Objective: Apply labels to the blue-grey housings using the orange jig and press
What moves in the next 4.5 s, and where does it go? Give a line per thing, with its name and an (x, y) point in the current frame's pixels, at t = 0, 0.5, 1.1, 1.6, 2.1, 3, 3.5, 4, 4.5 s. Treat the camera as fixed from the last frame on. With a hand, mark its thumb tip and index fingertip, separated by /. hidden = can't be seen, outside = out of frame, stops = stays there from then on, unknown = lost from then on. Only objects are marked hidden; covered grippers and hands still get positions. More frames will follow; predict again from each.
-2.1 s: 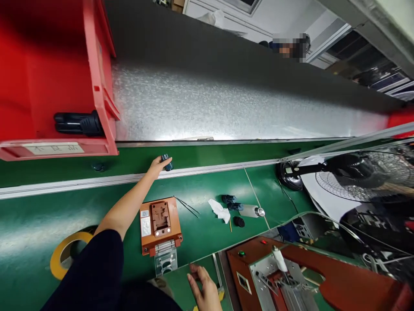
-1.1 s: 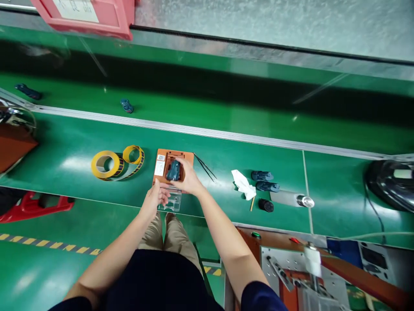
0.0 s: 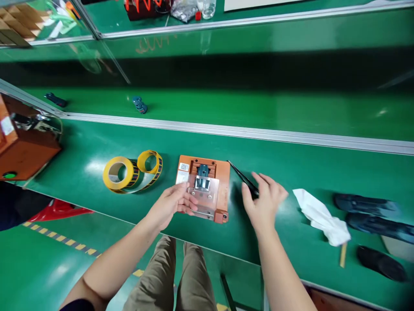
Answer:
black tweezers: (244, 179) (261, 178) (189, 162) (165, 158) (235, 159) (239, 166) (240, 167) (275, 170) (249, 179)
clear hinged jig lid: (203, 194) (202, 196) (202, 196) (202, 196) (202, 196) (202, 196) (202, 196) (202, 196) (201, 242)
left hand: (186, 184)/(191, 187) (158, 163)/(159, 158) (145, 179)/(144, 177) (142, 181)/(143, 179) (174, 168)/(166, 158) (198, 215)/(203, 205) (202, 215)/(204, 195) (206, 211)/(205, 181) (190, 242)/(201, 246)
right hand: (241, 183)/(249, 171) (258, 192)/(260, 189) (166, 172)/(168, 166) (146, 169)/(151, 166) (210, 168)/(213, 166) (217, 176)/(218, 174) (217, 177)/(219, 174) (243, 172)/(244, 168) (248, 188)/(253, 177)

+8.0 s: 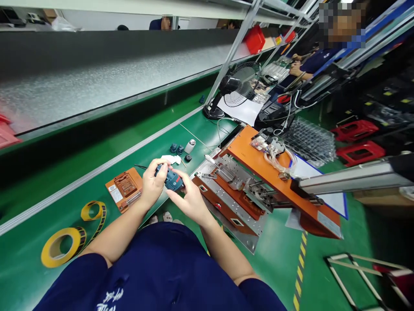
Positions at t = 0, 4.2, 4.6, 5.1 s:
blue-grey housing: (171, 178) (229, 224) stops
right hand: (167, 191)/(171, 171) (222, 219)/(225, 217) stops

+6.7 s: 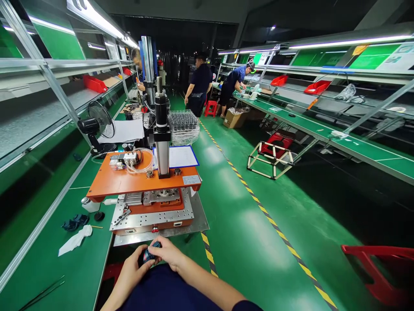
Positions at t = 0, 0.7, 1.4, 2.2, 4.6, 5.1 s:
blue-grey housing: (150, 253) (149, 256) (149, 257) (148, 223) hidden hidden
left hand: (152, 259)/(150, 247) (150, 263)/(148, 249) (151, 264)/(150, 249) (149, 228)/(146, 219) unknown
right hand: (146, 249)/(151, 247) (145, 251)/(150, 249) (146, 250)/(150, 250) (169, 198)/(168, 193) outside outside

